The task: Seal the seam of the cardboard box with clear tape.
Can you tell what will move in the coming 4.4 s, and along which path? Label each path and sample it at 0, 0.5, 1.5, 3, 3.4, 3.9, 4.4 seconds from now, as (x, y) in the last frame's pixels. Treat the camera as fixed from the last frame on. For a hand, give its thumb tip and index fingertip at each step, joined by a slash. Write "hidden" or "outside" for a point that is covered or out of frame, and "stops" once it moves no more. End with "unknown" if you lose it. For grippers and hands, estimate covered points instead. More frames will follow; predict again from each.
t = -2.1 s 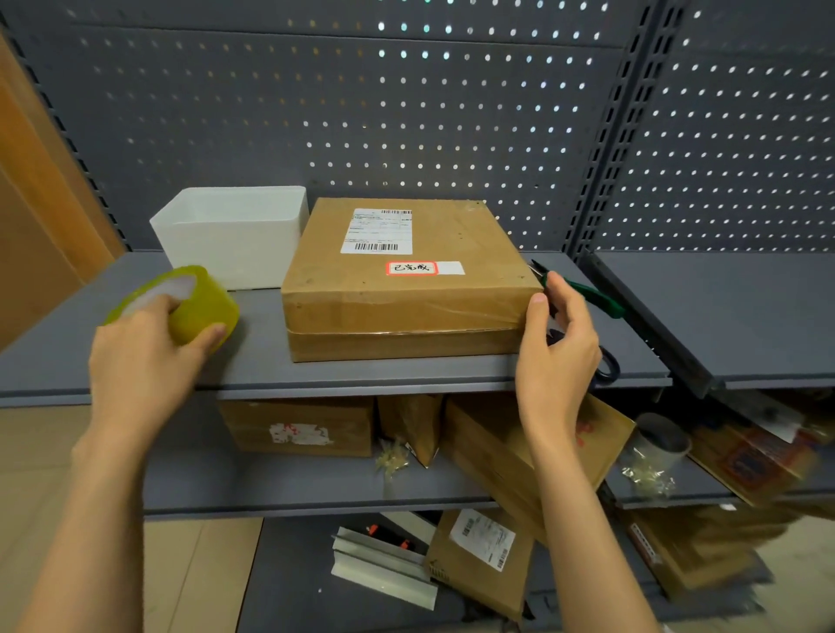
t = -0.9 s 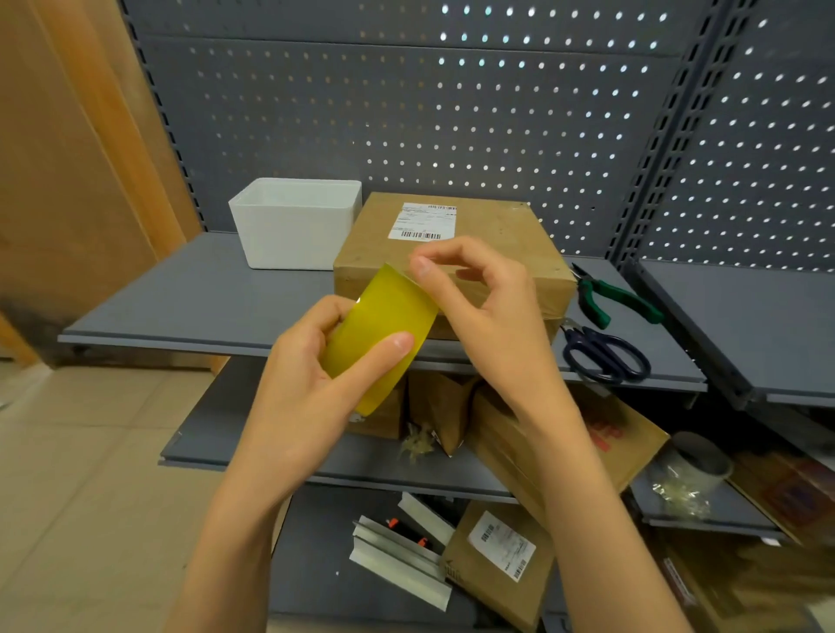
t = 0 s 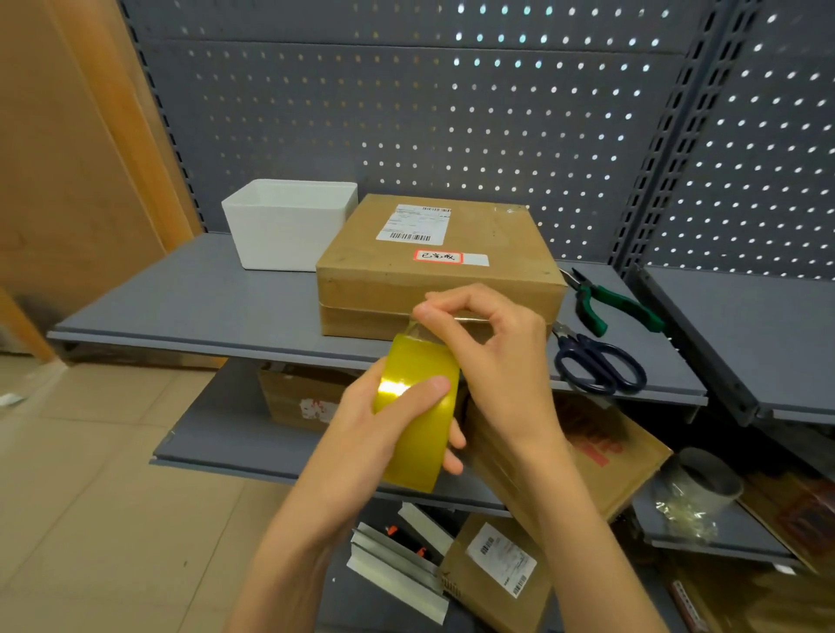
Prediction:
yellowish roll of clear tape: (415, 411) (391, 358) (375, 333) (370, 361) (370, 368) (372, 375) (374, 380)
left hand: (446, 376)/(449, 383) (418, 294)/(430, 322) (395, 278)/(411, 296) (392, 297)/(409, 318) (388, 304)/(405, 323) (382, 303)/(357, 327) (384, 306)/(365, 296)
right hand: (421, 310)/(417, 314) (383, 218)/(387, 227) (384, 235)/(400, 207) (386, 264)/(370, 255) (387, 263)/(371, 254) (369, 273)/(366, 245) (372, 274)/(370, 244)

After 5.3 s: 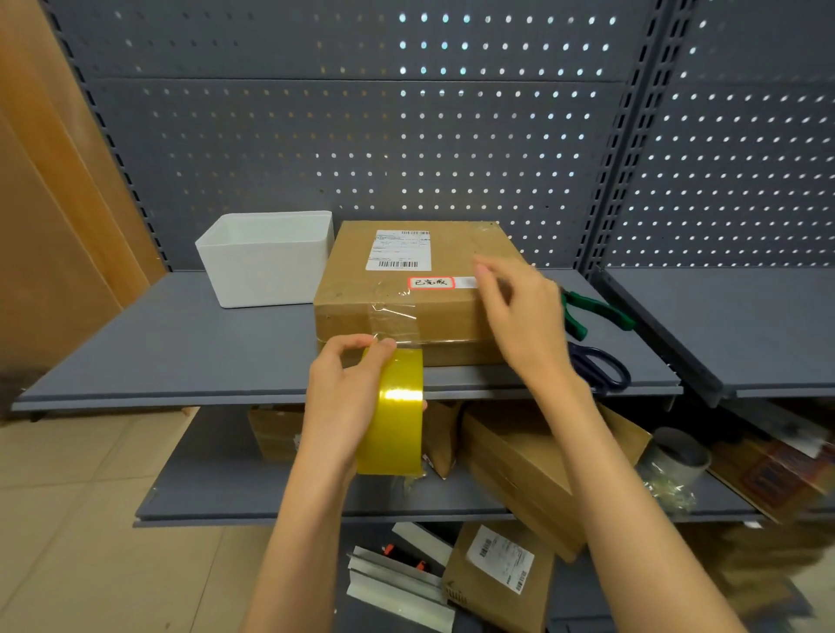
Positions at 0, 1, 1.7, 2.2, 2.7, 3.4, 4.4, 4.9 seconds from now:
yellowish roll of clear tape: (389, 410) (390, 411) (386, 410) (384, 410) (381, 411) (381, 410) (378, 429) (312, 422)
scissors with dark blue handles: (587, 362) (592, 308) (505, 373) (487, 367) (456, 356) (454, 350) (458, 384) (509, 328)
left hand: (388, 329)/(382, 328) (373, 327)/(380, 328) (367, 329)/(379, 327) (368, 332)/(381, 327) (369, 331)/(383, 328) (369, 329)/(383, 326) (377, 342)/(380, 367) (304, 343)/(313, 361)
right hand: (481, 266)/(473, 253) (582, 312)/(593, 319) (502, 409)/(514, 381) (482, 396)/(501, 378) (454, 378)/(473, 372) (454, 368)/(481, 380) (454, 402)/(486, 401) (484, 327)/(508, 342)

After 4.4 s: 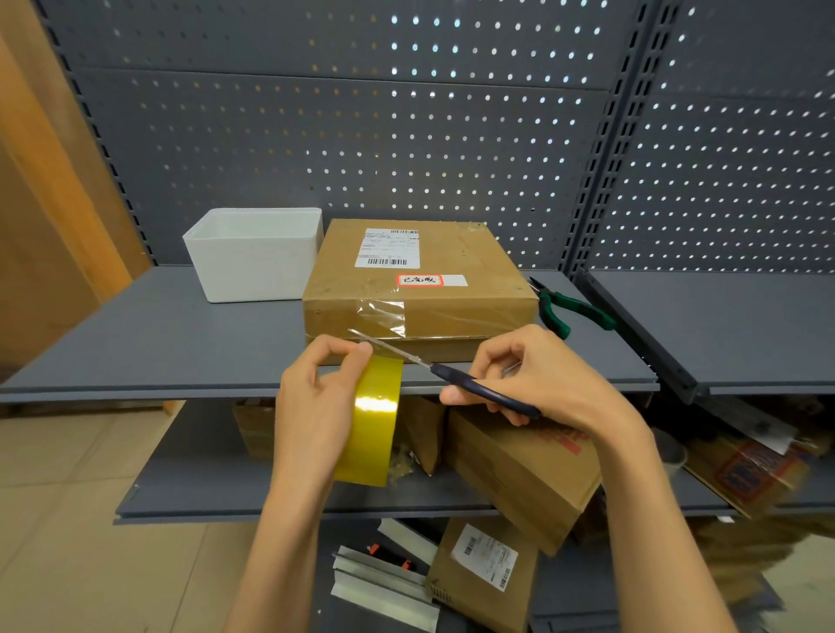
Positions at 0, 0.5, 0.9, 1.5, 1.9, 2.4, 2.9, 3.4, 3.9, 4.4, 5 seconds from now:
yellowish roll of clear tape: (365, 419) (301, 411) (297, 407) (297, 408) (239, 370) (201, 339) (174, 322) (184, 333) stops
scissors with dark blue handles: (444, 372) (489, 308) (583, 313) (572, 348) (573, 355) stops
left hand: (366, 336)/(369, 361) (293, 336)/(302, 353) (288, 332)/(299, 346) (294, 334)/(304, 350) (245, 299)/(248, 309) (204, 289)/(208, 290) (219, 289)/(219, 285) (243, 316)/(240, 299) (255, 292)/(228, 283) (371, 306)/(379, 272) (363, 278)/(377, 274)
right hand: (440, 395)/(472, 395) (470, 322)/(493, 337) (583, 322)/(600, 313) (577, 356)/(591, 354) (572, 309)/(581, 294) (537, 297)/(536, 286) (512, 296)/(510, 285) (501, 297)/(495, 290) (481, 283)/(478, 278) (380, 301)/(383, 268) (402, 276)/(392, 272)

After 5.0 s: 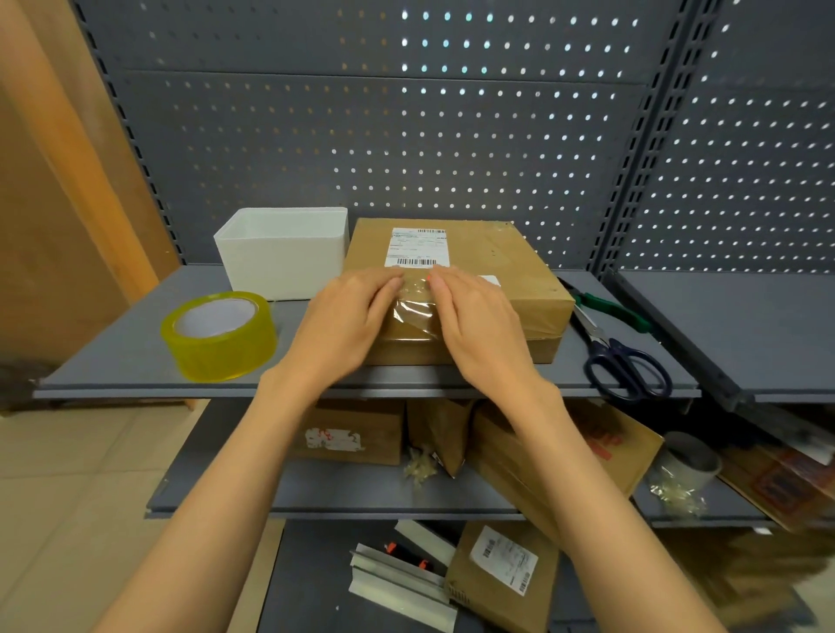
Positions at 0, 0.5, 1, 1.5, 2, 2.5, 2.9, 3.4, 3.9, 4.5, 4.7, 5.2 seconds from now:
yellowish roll of clear tape: (219, 337) (219, 337) (219, 337) (219, 337) (219, 337) (219, 337) (219, 337) (219, 337) (216, 274) (600, 313) (660, 338) (652, 336)
left hand: (397, 279)/(409, 275) (403, 309)/(411, 275) (406, 308)/(412, 270) (404, 306)/(410, 276) (396, 309)/(404, 276) (398, 307)/(393, 274) (387, 316)/(383, 283) (254, 330)/(232, 300) (252, 275)/(221, 262) (591, 293)/(580, 282) (644, 324)/(634, 311) (658, 338)/(622, 320)
right hand: (436, 277)/(424, 273) (411, 312)/(420, 279) (404, 309)/(410, 271) (408, 310)/(409, 284) (413, 306)/(410, 279) (511, 293)/(515, 270) (545, 313)/(551, 288) (545, 309)/(543, 285) (507, 304)/(495, 281) (607, 233)/(591, 201) (615, 256)/(594, 231) (609, 275)/(593, 261)

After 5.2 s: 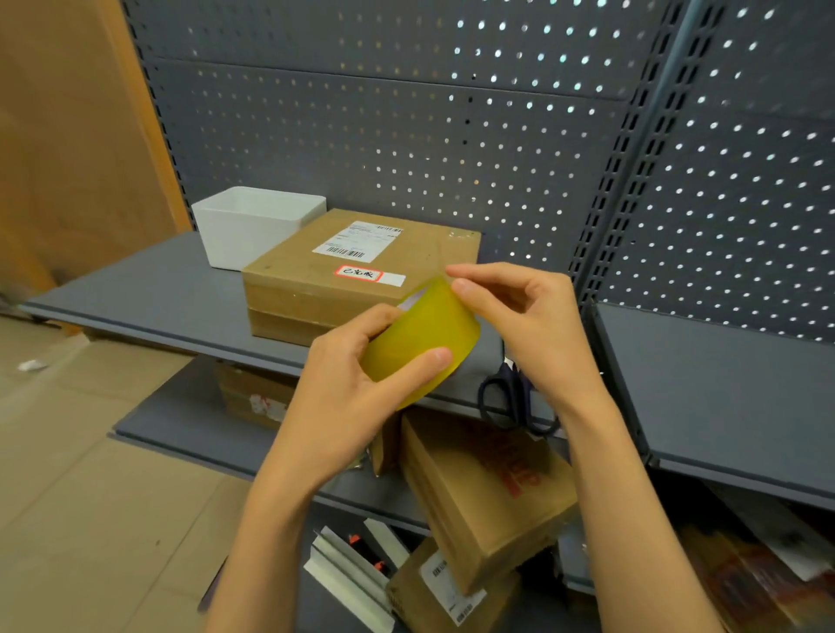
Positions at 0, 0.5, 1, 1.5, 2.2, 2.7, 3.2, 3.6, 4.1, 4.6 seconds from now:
yellowish roll of clear tape: (420, 342) (424, 345) (414, 399) (422, 404) (418, 365) (419, 366) (421, 370) (411, 406) (406, 410) (403, 409)
left hand: (451, 351)/(438, 329) (457, 348)/(440, 339) (464, 343)/(450, 383) (468, 353)/(457, 384) (451, 323)/(449, 342) (451, 324)/(449, 343) (451, 329)/(448, 342) (439, 354)/(439, 387) (424, 332)/(406, 332) (429, 336)/(423, 339)
right hand: (456, 284)/(444, 268) (456, 276)/(449, 281) (466, 265)/(472, 280) (440, 270)/(451, 280) (434, 271)/(437, 275) (439, 274)/(437, 251) (439, 292)/(422, 270) stops

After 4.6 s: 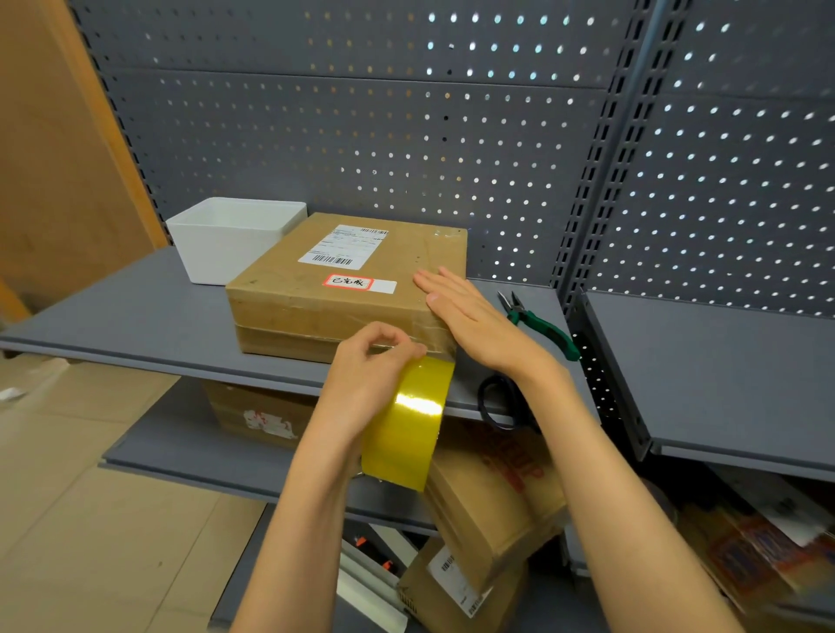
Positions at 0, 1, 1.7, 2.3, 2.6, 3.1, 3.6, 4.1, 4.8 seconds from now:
yellowish roll of clear tape: (406, 420) (407, 416) (405, 418) (405, 418) (406, 417) (404, 415) (403, 414) (403, 415) (384, 427)
scissors with dark blue handles: (506, 392) (511, 372) (516, 334) (532, 383) (538, 399) (509, 391) (494, 381) (494, 382) (477, 404)
left hand: (426, 343)/(420, 346) (418, 334)/(417, 340) (412, 335)/(412, 339) (412, 336)/(415, 336) (410, 335)/(416, 334) (411, 335)/(418, 337) (408, 333)/(420, 342) (410, 334)/(419, 342) (386, 349)/(398, 349)
right hand: (430, 292)/(415, 272) (499, 367)/(523, 363) (496, 357)/(522, 346) (517, 413)/(546, 401) (525, 434)/(551, 419) (501, 415)/(517, 409) (491, 404)/(501, 405) (493, 410)/(505, 412) (471, 432)/(490, 427)

